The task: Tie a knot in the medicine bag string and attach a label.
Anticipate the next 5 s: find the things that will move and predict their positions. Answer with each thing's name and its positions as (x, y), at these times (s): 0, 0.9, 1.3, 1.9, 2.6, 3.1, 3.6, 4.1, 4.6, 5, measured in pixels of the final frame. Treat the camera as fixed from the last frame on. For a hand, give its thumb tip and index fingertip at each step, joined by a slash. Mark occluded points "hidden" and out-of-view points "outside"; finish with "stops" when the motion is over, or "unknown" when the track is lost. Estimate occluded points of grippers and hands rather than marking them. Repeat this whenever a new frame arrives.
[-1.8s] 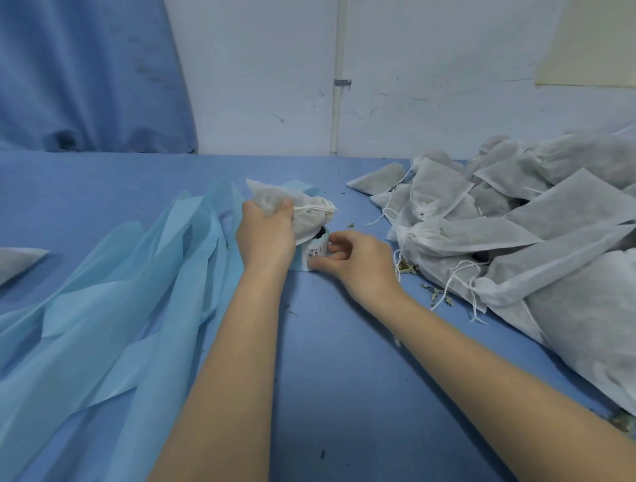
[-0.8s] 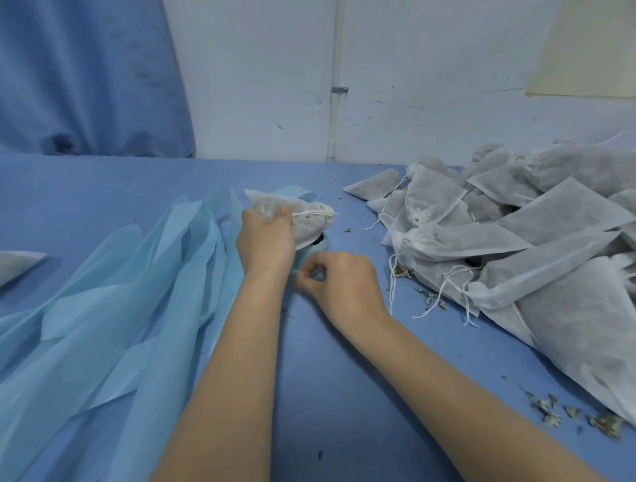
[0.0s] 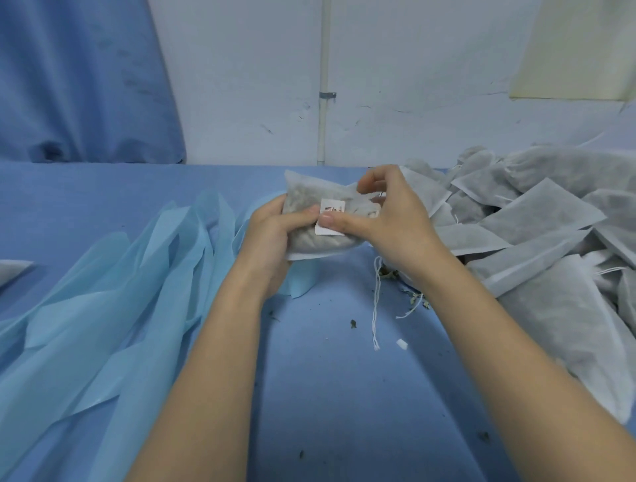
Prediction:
white drawstring medicine bag: (326, 216) (309, 207) outside hidden hidden hidden hidden hidden hidden hidden
white drawstring medicine bag: (463, 238) (463, 238) (463, 238) (458, 238) (374, 227) (368, 291) (317, 295) (309, 314) (308, 321) (302, 324)
small white barcode label: (331, 217) (313, 205) hidden hidden hidden hidden hidden hidden hidden hidden
left hand: (321, 209)/(330, 202) (304, 189)/(307, 197) unknown
right hand: (318, 215)/(347, 188) (316, 214)/(354, 192) (175, 161)/(205, 142) (389, 253)/(381, 237) (408, 167)/(386, 176) (441, 213)/(428, 223) (444, 225)/(466, 193) (398, 246)/(388, 277) (416, 264)/(417, 268) (393, 276)/(376, 232)

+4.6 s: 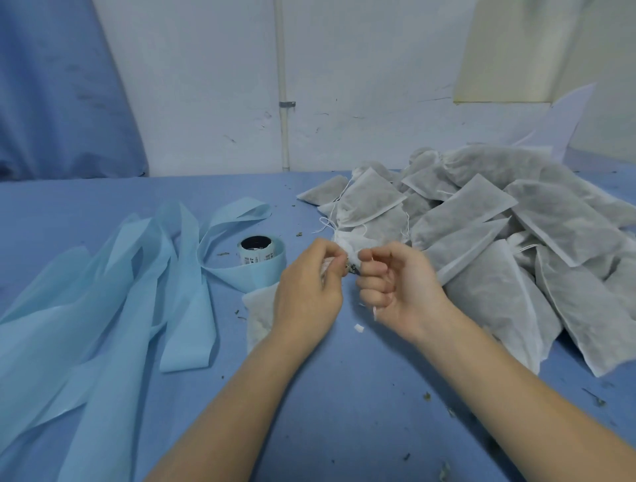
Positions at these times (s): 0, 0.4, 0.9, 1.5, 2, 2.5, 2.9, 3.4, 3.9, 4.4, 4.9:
white drawstring medicine bag: (266, 312) (262, 315) (255, 315) (258, 318) (257, 322) (258, 324) (254, 324) (256, 321) (329, 326) (341, 284) (331, 271)
left hand: (338, 254)/(344, 261) (327, 253)/(327, 257) (326, 253)/(331, 255) (327, 261)/(339, 271) (328, 258)/(328, 263) (328, 264)/(336, 256) (339, 261)/(337, 259) (327, 238)/(336, 242) (285, 236)/(291, 236) (325, 238)/(340, 260) (317, 250)/(332, 255)
right hand: (364, 255)/(365, 257) (347, 268)/(329, 229) (332, 267)/(309, 232) (333, 259)/(334, 273) (338, 268)/(338, 276) (339, 267)/(336, 271) (345, 263)/(343, 268) (335, 240)/(326, 249) (321, 244)/(327, 251) (373, 224)/(373, 223) (333, 237)/(335, 240)

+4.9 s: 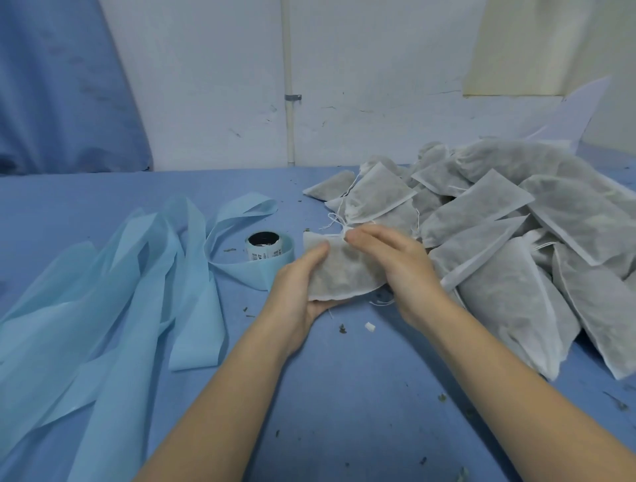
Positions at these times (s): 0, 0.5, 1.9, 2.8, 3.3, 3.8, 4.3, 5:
white drawstring medicine bag: (343, 268) (319, 253) (259, 234) (256, 233) (256, 232) (259, 233) (263, 227) (304, 240)
label roll with blue backing: (264, 246) (264, 246) (275, 255) (259, 262) (255, 263) (256, 250) stops
small white barcode label: hidden hidden hidden hidden hidden (279, 275) (288, 240) (301, 220)
left hand: (327, 247)/(342, 252) (311, 235)/(319, 240) (231, 220)/(236, 234) (225, 222)/(228, 235) (224, 221)/(231, 234) (228, 221)/(233, 235) (238, 212)/(245, 226) (287, 220)/(292, 220)
right hand: (345, 234)/(347, 237) (328, 227)/(327, 223) (255, 273)/(269, 242) (281, 259)/(283, 254) (281, 258)/(284, 255) (272, 277)/(281, 277) (281, 244)/(296, 233) (298, 222)/(312, 222)

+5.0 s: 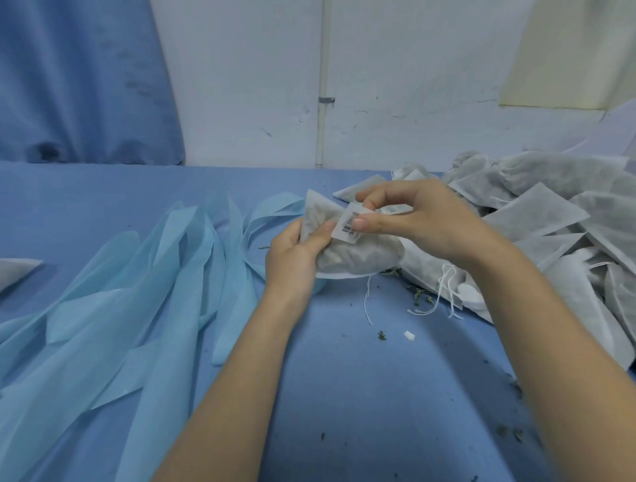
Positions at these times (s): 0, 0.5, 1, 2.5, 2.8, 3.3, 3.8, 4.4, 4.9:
white drawstring medicine bag: (433, 270) (433, 270) (433, 270) (433, 270) (423, 243) (411, 238) (412, 263) (344, 300) (333, 317)
small white barcode label: (351, 224) (350, 228) (354, 238) hidden hidden hidden hidden hidden hidden
left hand: (332, 222)/(336, 222) (338, 219)/(348, 217) (367, 253)/(357, 236) (363, 254)/(378, 270) (363, 268)/(376, 267) (398, 255)/(360, 227) (378, 291)/(367, 233) (400, 254)/(394, 253) (373, 250)/(374, 257)
right hand: (348, 225)/(360, 226) (340, 230)/(354, 210) (336, 207)/(346, 208) (368, 240)/(367, 229) (412, 259)/(412, 243) (378, 239)/(381, 221) (416, 217)/(397, 220) (391, 236)/(392, 276) (382, 239)/(373, 268)

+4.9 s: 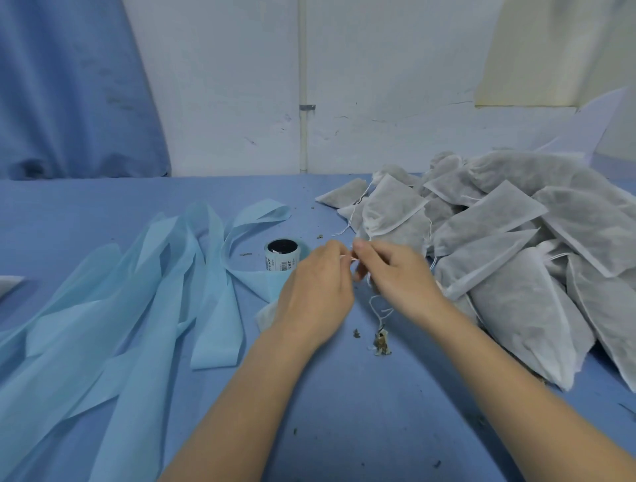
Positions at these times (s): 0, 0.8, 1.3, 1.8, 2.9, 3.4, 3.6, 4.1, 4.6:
white drawstring medicine bag: (274, 314) (289, 330) (283, 330) (269, 324) (279, 329) (312, 333) (312, 339) (309, 342) (308, 343)
left hand: (344, 251)/(347, 258) (327, 239)/(340, 252) (340, 239)/(336, 248) (328, 244)/(331, 250) (334, 240)/(337, 249) (335, 240)/(346, 248) (348, 251)/(356, 266) (335, 245)/(347, 252) (334, 245)/(335, 242)
right hand: (354, 241)/(346, 269) (366, 248)/(354, 241) (348, 263)/(326, 227) (341, 260)/(340, 253) (341, 254)/(339, 259) (340, 263)/(345, 266) (345, 259)/(355, 260) (347, 249)/(344, 250) (342, 254)/(345, 258)

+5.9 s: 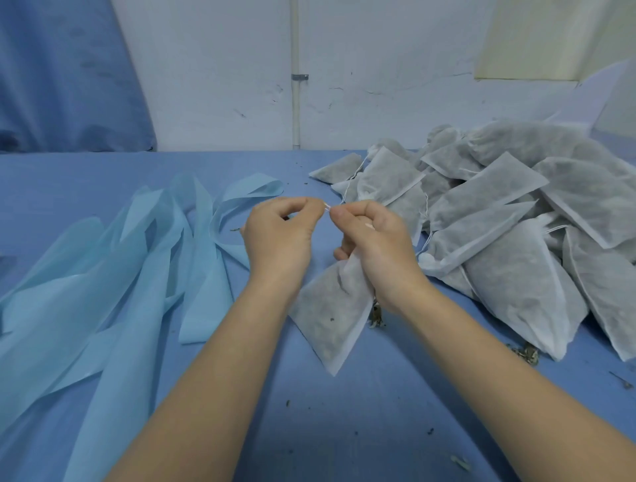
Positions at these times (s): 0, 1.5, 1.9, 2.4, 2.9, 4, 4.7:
white drawstring medicine bag: (335, 306) (333, 239) (261, 206) (236, 202) (265, 213) (267, 215) (272, 215)
label roll with blue backing: (270, 226) (270, 226) (270, 226) (264, 225) (285, 232) (291, 239) hidden
small white barcode label: hidden hidden hidden hidden hidden (298, 244) (272, 272)
left hand: (321, 200)/(331, 205) (336, 224)/(337, 229) (246, 193)/(244, 195) (219, 190)/(221, 195) (243, 196)/(239, 207) (244, 199)/(239, 211) (250, 198)/(244, 208)
right hand: (330, 209)/(333, 217) (343, 221)/(343, 219) (324, 234)/(323, 222) (260, 249)/(281, 203) (256, 248)/(287, 223) (285, 244)/(304, 240) (254, 276)/(282, 267)

